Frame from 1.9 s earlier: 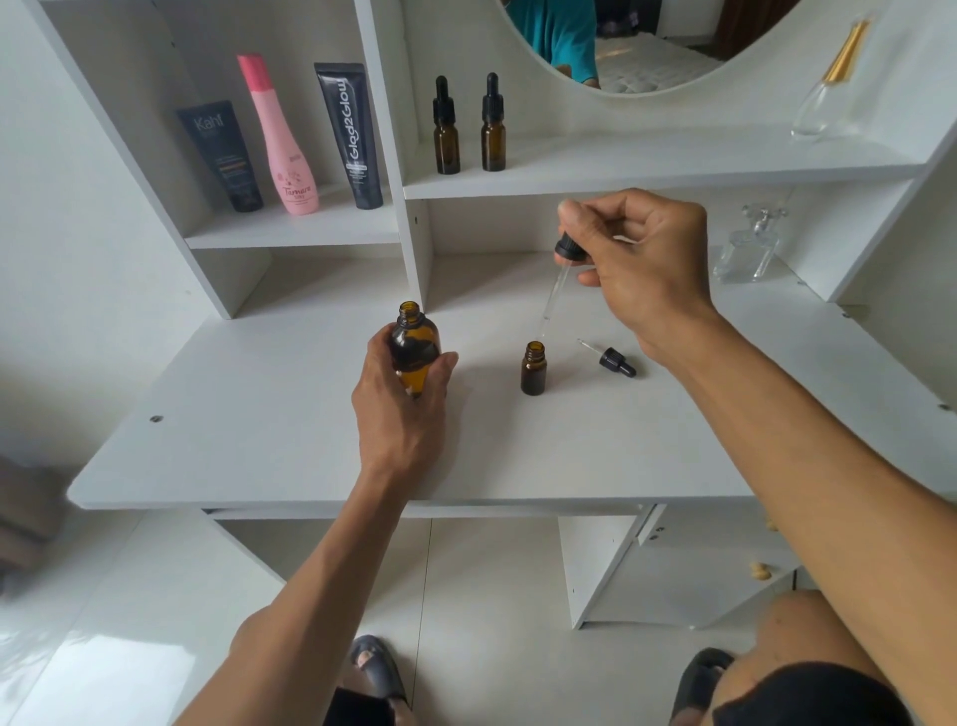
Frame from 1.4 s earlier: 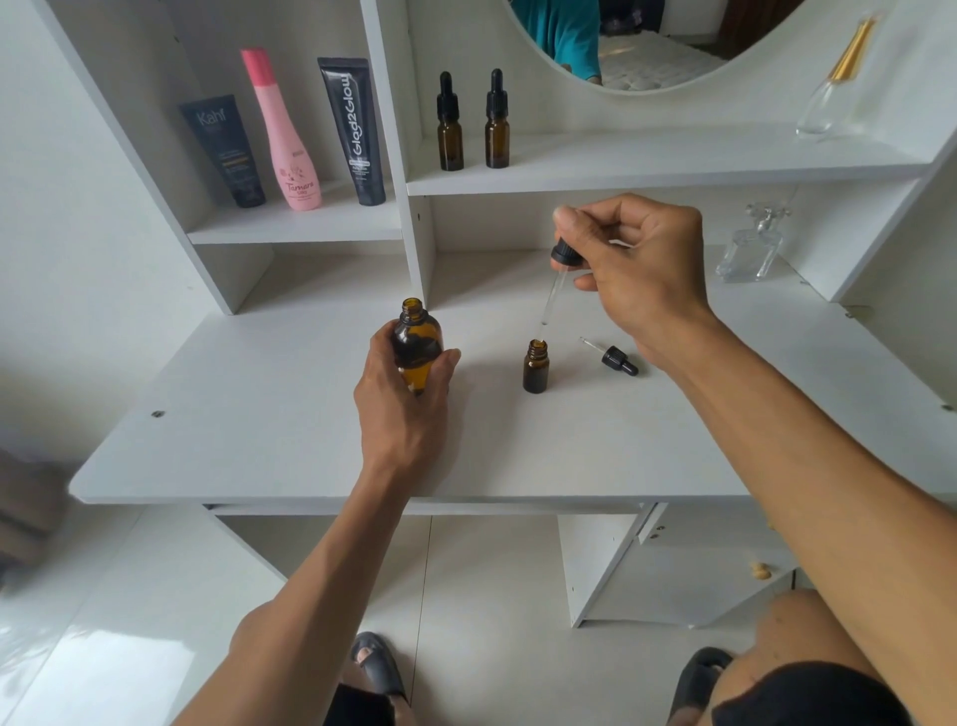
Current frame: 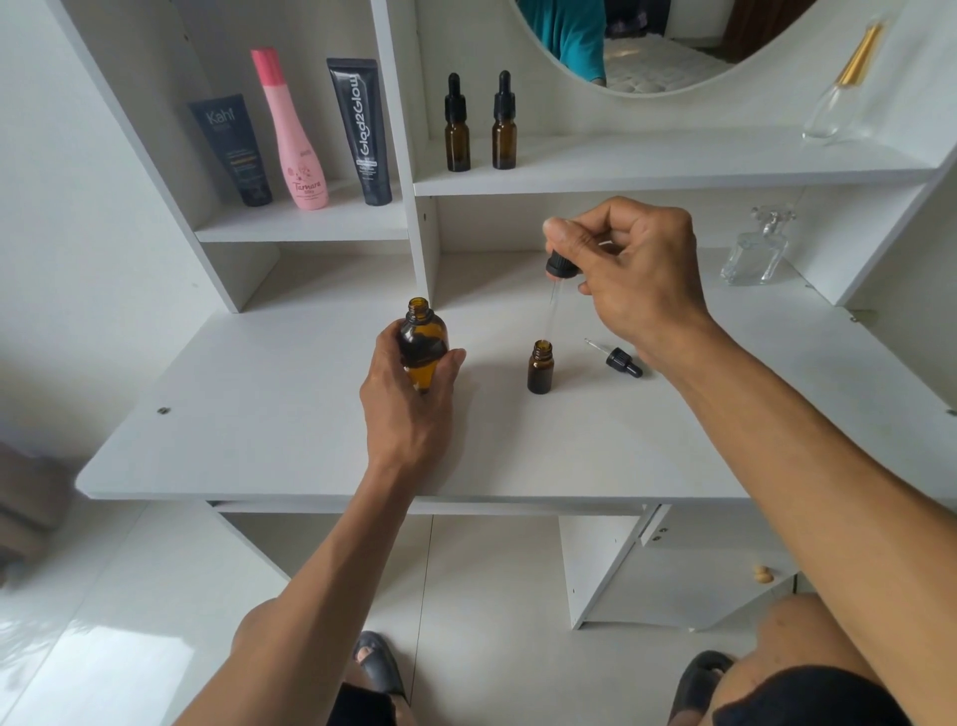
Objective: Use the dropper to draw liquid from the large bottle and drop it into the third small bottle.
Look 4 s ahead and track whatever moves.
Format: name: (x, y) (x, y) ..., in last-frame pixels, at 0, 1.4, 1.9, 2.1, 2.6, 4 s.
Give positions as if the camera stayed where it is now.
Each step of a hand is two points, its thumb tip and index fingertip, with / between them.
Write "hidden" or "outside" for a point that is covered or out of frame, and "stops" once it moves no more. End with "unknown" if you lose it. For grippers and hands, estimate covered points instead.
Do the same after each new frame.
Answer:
large black-capped glass dropper: (561, 269) (447, 186) (417, 214) (414, 267) (417, 310) (419, 300)
left hand: (454, 347)/(415, 320) (453, 346)/(414, 319) (455, 348)/(417, 320) (455, 348)/(417, 320) (450, 351)/(422, 322) (443, 349)/(383, 313)
right hand: (548, 215)/(557, 243) (440, 120)/(442, 146) (402, 159)/(411, 179) (395, 223)/(407, 238) (395, 275)/(408, 284) (563, 241)/(561, 251)

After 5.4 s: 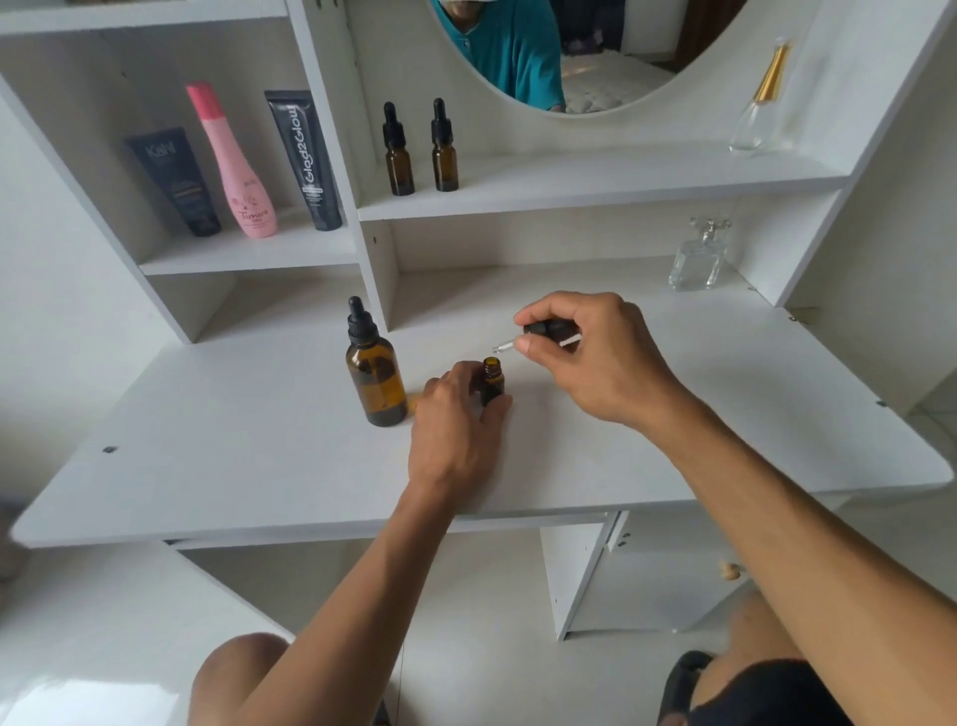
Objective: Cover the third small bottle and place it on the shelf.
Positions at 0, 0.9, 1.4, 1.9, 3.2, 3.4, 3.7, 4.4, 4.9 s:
small amber glass bottle: (492, 385) (492, 384) (491, 384) (490, 386) (490, 388) (490, 389) (490, 388) (489, 387) (521, 342)
small black dropper cap: (544, 331) (526, 324) (525, 323) (494, 341) (487, 359) (487, 359) (489, 359) (490, 358) (527, 305)
right hand: (520, 338)/(519, 323) (499, 336)/(501, 319) (497, 340)/(500, 323) (481, 352)/(472, 337) (488, 362)/(476, 336) (493, 363)/(476, 340) (488, 365)/(476, 341) (480, 367)/(480, 343) (515, 318)/(517, 297)

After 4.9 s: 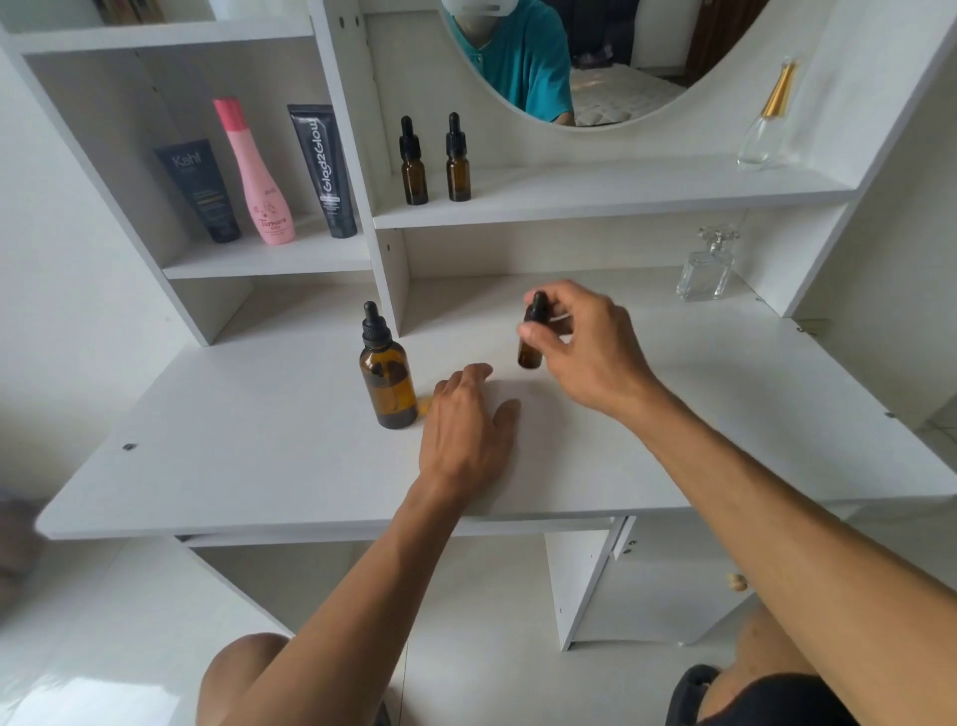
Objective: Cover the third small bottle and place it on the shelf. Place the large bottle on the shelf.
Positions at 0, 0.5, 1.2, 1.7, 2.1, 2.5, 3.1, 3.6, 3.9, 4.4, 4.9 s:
small amber glass bottle: (531, 347) (509, 162) (500, 175) stops
small black dropper cap: (537, 311) (518, 113) (501, 132) stops
left hand: (511, 397)/(487, 362) (531, 366)/(501, 357) (531, 365)/(497, 340) (531, 367)/(498, 345) (529, 372)/(502, 371) (500, 417)/(482, 390) (412, 392)/(349, 353) (410, 378)/(387, 366) stops
right hand: (524, 325)/(527, 304) (505, 120)/(515, 121) (491, 140)/(499, 131) (488, 147)/(502, 127) (507, 150)/(531, 124) (483, 257)/(490, 235) (361, 328)/(369, 278) (355, 340)/(369, 322) (370, 334)/(363, 305) (360, 330)/(362, 307) (364, 328)/(359, 299)

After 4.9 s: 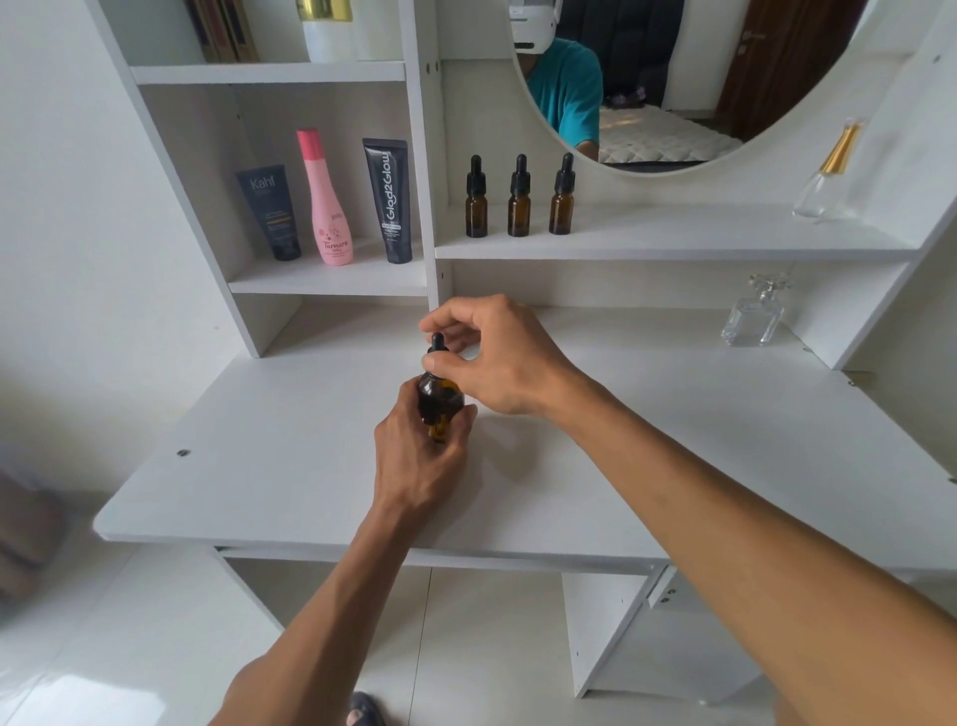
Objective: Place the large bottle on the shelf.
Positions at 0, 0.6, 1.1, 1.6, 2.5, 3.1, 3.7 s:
large amber glass bottle: (440, 406) (438, 406) (440, 405) (440, 405) (437, 406) (440, 405) (488, 335)
large black-capped glass dropper: (438, 356) (437, 357) (438, 357) (437, 357) (437, 358) (437, 361) (483, 296)
left hand: (466, 405)/(446, 393) (463, 406)/(445, 389) (464, 405)/(444, 387) (465, 407)/(445, 387) (464, 408)/(446, 393) (472, 407)/(446, 391) (512, 339)/(487, 330)
right hand: (429, 356)/(424, 326) (423, 361)/(428, 331) (427, 361)/(430, 332) (433, 360)/(430, 325) (418, 351)/(435, 321) (600, 398)/(607, 373) (591, 399)/(599, 370)

